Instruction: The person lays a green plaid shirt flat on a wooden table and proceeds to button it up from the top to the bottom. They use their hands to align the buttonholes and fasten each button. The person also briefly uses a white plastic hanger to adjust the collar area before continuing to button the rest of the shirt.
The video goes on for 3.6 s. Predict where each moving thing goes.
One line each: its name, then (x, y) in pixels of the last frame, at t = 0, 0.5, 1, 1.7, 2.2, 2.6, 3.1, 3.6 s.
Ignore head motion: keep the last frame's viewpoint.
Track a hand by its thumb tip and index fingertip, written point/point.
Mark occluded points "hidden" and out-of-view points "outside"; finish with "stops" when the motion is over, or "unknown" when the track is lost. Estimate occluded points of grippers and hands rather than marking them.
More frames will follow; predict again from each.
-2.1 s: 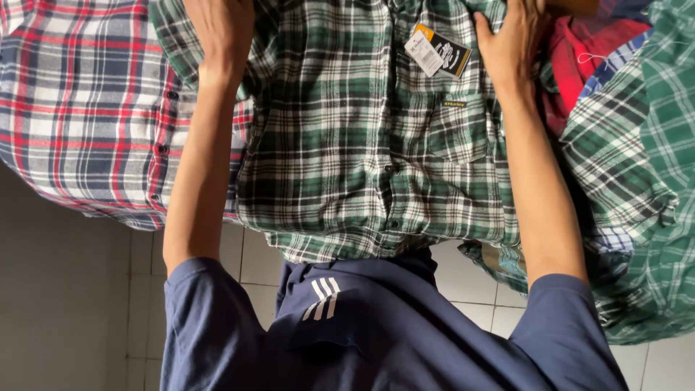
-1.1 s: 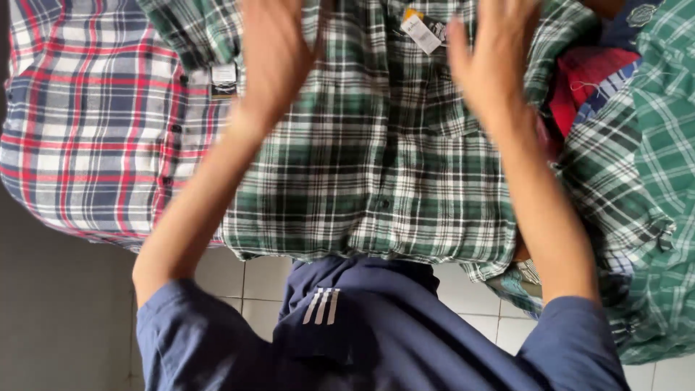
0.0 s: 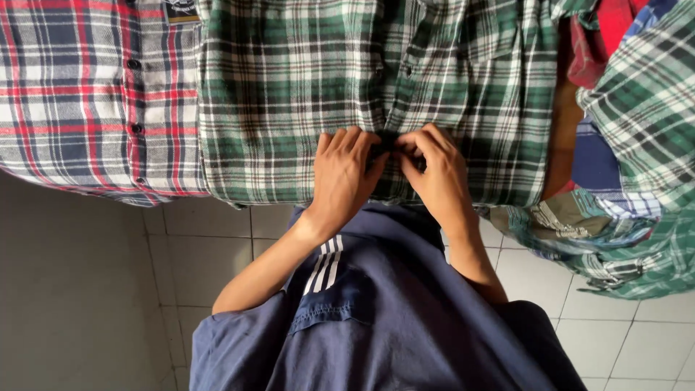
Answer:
green plaid short-sleeved shirt: (380, 65) (378, 62) (381, 36) (381, 33) (377, 34) (374, 52) (376, 72) (374, 78)
left hand: (391, 155)/(378, 143) (397, 130)/(386, 124) (392, 64)/(390, 55) (391, 60)/(389, 51) (399, 68)/(398, 59) (315, 116)/(303, 85) (246, 164)/(243, 165) (200, 183)/(177, 172)
right hand: (397, 157)/(397, 143) (397, 132)/(399, 115) (402, 71)/(408, 52) (402, 64)/(408, 55) (403, 71)/(408, 55) (432, 126)/(439, 95) (503, 175)/(517, 172) (543, 168)/(570, 154)

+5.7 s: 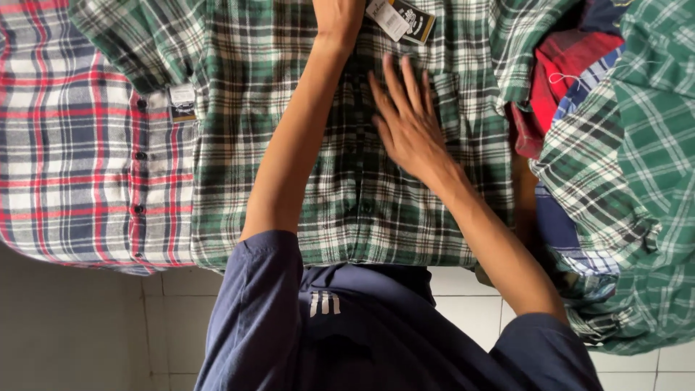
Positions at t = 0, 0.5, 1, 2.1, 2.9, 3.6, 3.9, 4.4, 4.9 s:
green plaid short-sleeved shirt: (356, 130) (361, 128) (367, 164) (362, 176) (357, 178) (356, 169) (360, 168) (359, 160) (363, 156)
right hand: (377, 116)/(371, 73) (390, 231)/(389, 192) (371, 257)/(373, 252) (376, 309)/(373, 294) (370, 302)/(371, 296) (371, 291)/(372, 294) stops

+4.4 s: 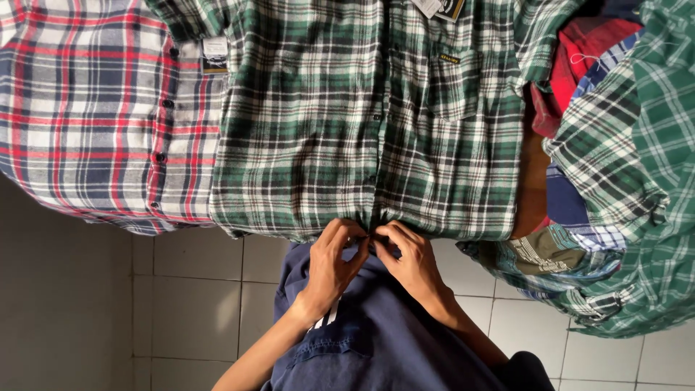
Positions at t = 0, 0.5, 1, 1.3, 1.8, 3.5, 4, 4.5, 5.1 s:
green plaid short-sleeved shirt: (372, 103) (376, 101) (369, 105) (369, 114) (369, 111) (362, 80) (364, 56) (350, 25) (350, 30)
left hand: (368, 235)/(366, 236) (372, 238)/(365, 236) (370, 242)/(361, 236) (368, 241)/(361, 236) (367, 236)/(365, 234) (300, 17)/outside outside outside outside
right hand: (373, 240)/(374, 233) (373, 241)/(375, 234) (373, 239)/(373, 237) (371, 239)/(374, 240) (377, 233)/(377, 234) (455, 44)/(459, 39) outside unknown

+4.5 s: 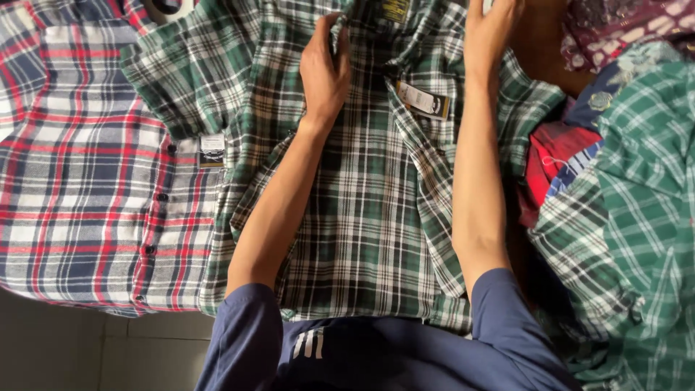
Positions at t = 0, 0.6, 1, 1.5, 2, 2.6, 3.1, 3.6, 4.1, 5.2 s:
green plaid short-sleeved shirt: (364, 174) (363, 177) (363, 183) (365, 205) (365, 205) (362, 208) (363, 204) (364, 205) (372, 194) (372, 214)
white plastic hanger: hidden outside outside (534, 20) (510, 19) (486, 17) (469, 13) (462, 30) (430, 50) (429, 46)
left hand: (345, 32)/(340, 18) (340, 28)/(336, 14) (327, 16)/outside (324, 13)/(323, 18) (353, 18)/(351, 17) (348, 24)/(343, 7) (353, 25)/(342, 1) (342, 20)/(333, 20) (300, 17)/(300, 18) (365, 51)/(366, 43)

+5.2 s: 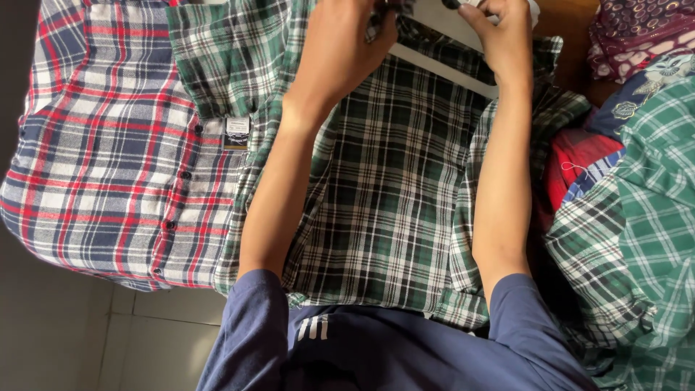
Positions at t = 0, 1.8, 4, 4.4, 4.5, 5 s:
green plaid short-sleeved shirt: (387, 168) (394, 182) (389, 194) (387, 201) (387, 201) (384, 215)
white plastic hanger: (445, 33) (451, 76) (426, 86) stops
left hand: (390, 15)/(392, 6) (418, 61)/(424, 57) (236, 76)/(220, 61) unknown
right hand: (463, 9)/(469, 19) (444, 150)/(446, 138) (512, 111)/(515, 106) (494, 231)/(504, 225) (494, 289)/(511, 275) (500, 339)/(523, 333)

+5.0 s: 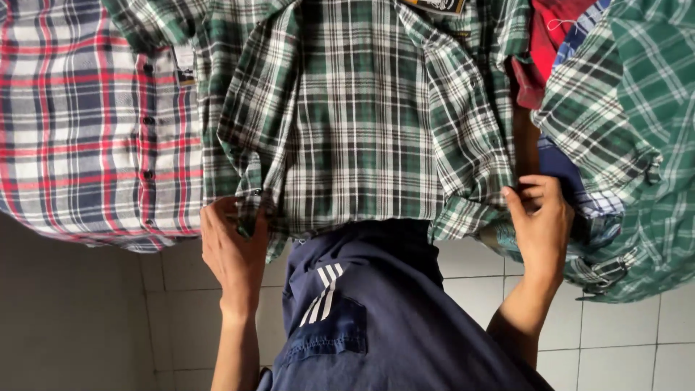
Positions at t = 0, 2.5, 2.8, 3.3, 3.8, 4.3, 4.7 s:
green plaid short-sleeved shirt: (358, 87) (363, 60) (362, 69) stops
left hand: (263, 213)/(236, 203) outside outside outside outside outside outside
right hand: (503, 193)/(526, 182) outside outside outside outside outside outside

